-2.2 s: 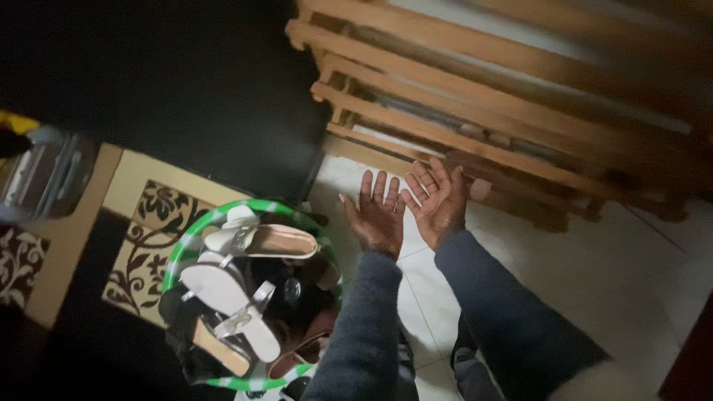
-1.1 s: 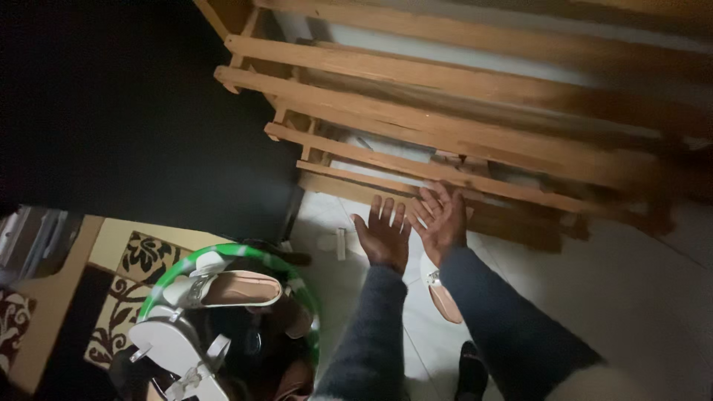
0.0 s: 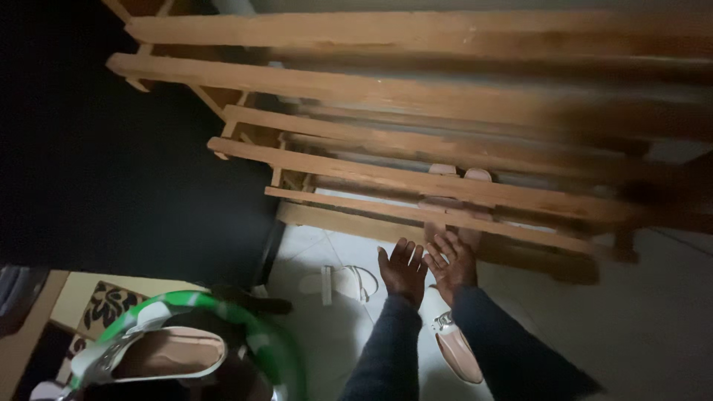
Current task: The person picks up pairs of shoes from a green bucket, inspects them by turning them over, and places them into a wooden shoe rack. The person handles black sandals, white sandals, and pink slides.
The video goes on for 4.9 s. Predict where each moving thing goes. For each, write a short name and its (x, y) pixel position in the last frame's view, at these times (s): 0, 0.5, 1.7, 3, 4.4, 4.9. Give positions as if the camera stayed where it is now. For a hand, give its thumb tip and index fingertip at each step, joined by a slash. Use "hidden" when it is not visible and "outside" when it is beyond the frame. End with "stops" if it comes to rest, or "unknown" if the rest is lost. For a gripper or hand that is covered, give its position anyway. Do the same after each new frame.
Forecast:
pink slide sandal: (439, 202) (439, 202) (436, 215) (120, 325) hidden hidden
pink slide sandal: (475, 207) (475, 207) (468, 221) (461, 218) hidden hidden
left hand: (379, 250)/(404, 243) (389, 240)/(409, 235) (422, 232)/(430, 233) outside/(310, 322) unknown
right hand: (458, 238)/(449, 233) (450, 238)/(446, 235) (461, 236)/(464, 235) outside/(482, 307) unknown

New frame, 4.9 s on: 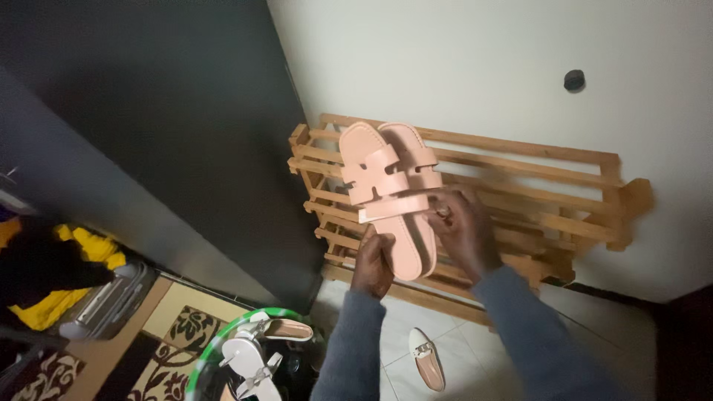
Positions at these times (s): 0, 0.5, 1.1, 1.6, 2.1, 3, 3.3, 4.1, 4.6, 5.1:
pink slide sandal: (380, 198) (371, 203) (398, 196) (399, 187) (399, 174) (410, 185) (403, 190) (380, 202) (394, 193) (384, 207)
pink slide sandal: (420, 180) (418, 194) (444, 194) (451, 191) (466, 191) (444, 240) (439, 242) (440, 248) (464, 226) (453, 229)
left hand: (388, 236)/(392, 217) (384, 234)/(390, 213) (399, 227)/(412, 209) (396, 217)/(404, 201) (403, 218)/(398, 198) (399, 206)/(406, 195) (391, 207)/(392, 198) (371, 225)/(375, 219) (378, 213)/(371, 198) (371, 215)/(375, 211)
right hand: (424, 218)/(429, 192) (451, 206)/(449, 187) (484, 192)/(471, 175) (479, 181)/(468, 185) (467, 191)/(464, 186) (427, 215)/(427, 216) (433, 224)/(433, 228) (448, 231)/(449, 237) (477, 195)/(467, 195) (464, 203)/(460, 208)

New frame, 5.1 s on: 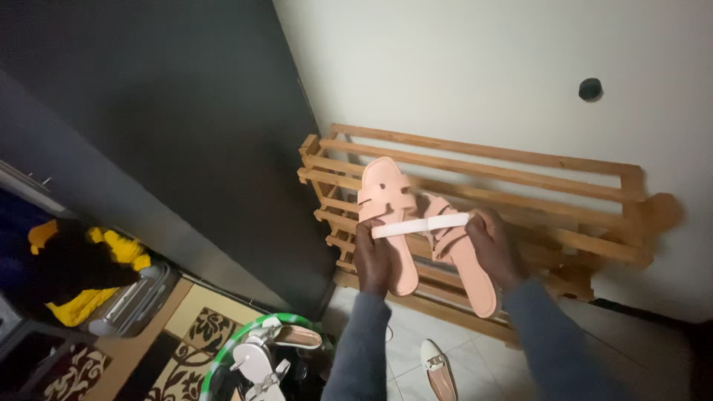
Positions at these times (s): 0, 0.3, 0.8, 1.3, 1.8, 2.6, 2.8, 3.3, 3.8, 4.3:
pink slide sandal: (388, 223) (409, 226) (418, 228) (425, 228) (420, 231) (405, 243) (399, 241) (412, 237) (415, 234) (425, 260)
pink slide sandal: (458, 248) (463, 240) (472, 258) (468, 247) (466, 235) (455, 229) (466, 228) (454, 239) (449, 248) (450, 269)
left hand: (374, 231)/(378, 227) (404, 247)/(398, 234) (410, 233)/(407, 235) (413, 234)/(411, 238) (398, 237)/(404, 244) (398, 237)/(407, 249) (395, 238)/(400, 242) (412, 245)/(406, 247) (397, 233)/(411, 246) (408, 249)/(413, 261)
right hand: (470, 221)/(466, 226) (470, 212)/(471, 216) (460, 221)/(457, 233) (465, 210)/(458, 218) (478, 194)/(470, 196) (451, 199)/(444, 201) (454, 192)/(449, 199) (431, 216)/(430, 218) (421, 235)/(425, 232) (423, 257)/(415, 239)

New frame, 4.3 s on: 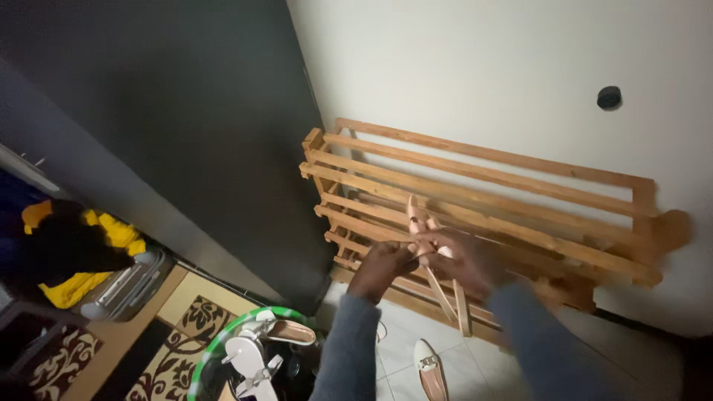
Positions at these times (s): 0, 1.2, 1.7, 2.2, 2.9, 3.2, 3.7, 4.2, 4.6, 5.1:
pink slide sandal: (427, 262) (406, 229) (384, 232) (363, 225) (382, 220) (420, 231) (410, 238) (418, 231) (405, 229) (382, 229)
pink slide sandal: (452, 273) (466, 278) (434, 225) (419, 231) (445, 243) (460, 247) (448, 257) (460, 239) (453, 241) (452, 246)
left hand: (411, 249)/(414, 262) (402, 240)/(410, 239) (385, 234)/(398, 223) (394, 242)/(402, 224) (401, 230)/(379, 212) (424, 253)/(408, 238) (415, 251)/(416, 239) (418, 252)/(411, 232) (405, 248)/(402, 232) (384, 244)/(373, 208)
right hand: (426, 259)/(419, 241) (441, 254)/(439, 244) (468, 209)/(463, 200) (431, 244)/(434, 217) (445, 247)/(449, 245) (443, 256)/(438, 250) (441, 252)/(439, 233) (436, 256)/(435, 233) (449, 243)/(443, 234) (442, 251)/(442, 239)

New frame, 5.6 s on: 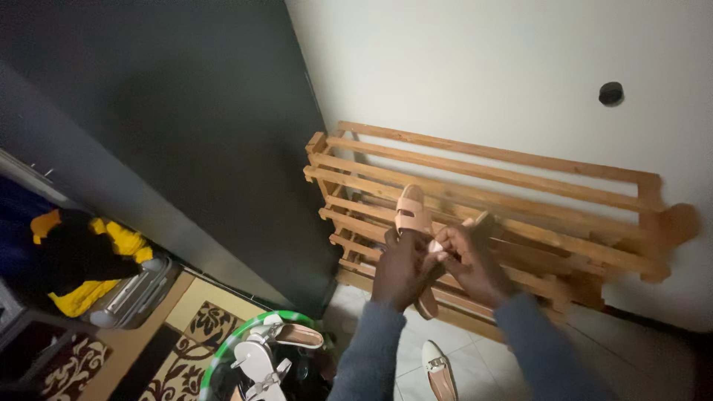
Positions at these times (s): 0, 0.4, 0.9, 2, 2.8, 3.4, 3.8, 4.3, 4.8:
pink slide sandal: (414, 236) (426, 241) (423, 250) (379, 210) (389, 222) (403, 222) (380, 231) (371, 240) (379, 239)
pink slide sandal: (466, 236) (473, 246) (474, 244) (448, 253) (436, 279) (446, 239) (421, 232) (392, 211) (393, 204)
left hand: (441, 260)/(423, 242) (428, 260)/(428, 244) (416, 254)/(419, 247) (376, 214)/(378, 211) (381, 222)/(391, 222) (377, 240)/(410, 238) (373, 240)/(396, 232) (365, 246)/(381, 232) (386, 240)/(393, 228)
right hand: (437, 255)/(433, 245) (439, 257)/(436, 249) (443, 266)/(441, 254) (474, 262)/(472, 257) (435, 247)/(440, 251) (388, 274)/(381, 259) (384, 279)/(380, 265) (417, 253)/(411, 252) (433, 237)/(427, 239)

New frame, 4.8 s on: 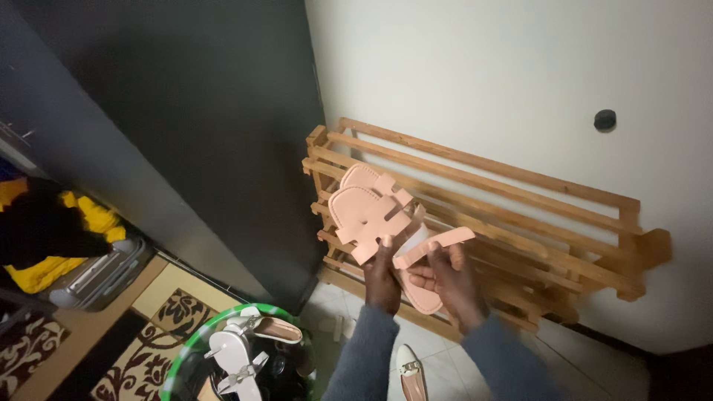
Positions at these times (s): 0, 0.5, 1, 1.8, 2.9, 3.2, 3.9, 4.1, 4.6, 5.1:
pink slide sandal: (379, 238) (395, 242) (403, 247) (406, 250) (389, 233) (388, 236) (377, 253) (376, 255) (362, 265) (353, 269)
pink slide sandal: (396, 205) (408, 204) (411, 204) (411, 200) (404, 213) (402, 278) (374, 206) (378, 214) (378, 225) (376, 237)
left hand: (386, 240)/(392, 229) (409, 248)/(409, 235) (418, 256)/(418, 243) (420, 268)/(416, 258) (385, 251)/(380, 236) (379, 261)/(388, 244) (384, 270)/(377, 258) (378, 273)/(378, 259) (362, 280)/(364, 265) (366, 279)/(354, 275)
right hand: (433, 241)/(425, 243) (447, 239)/(437, 235) (454, 235)/(442, 232) (459, 229)/(437, 241) (442, 224)/(425, 221) (441, 235)/(417, 220) (411, 267)/(418, 256) (409, 272)/(417, 250) (402, 285)/(392, 269) (396, 286)/(390, 270)

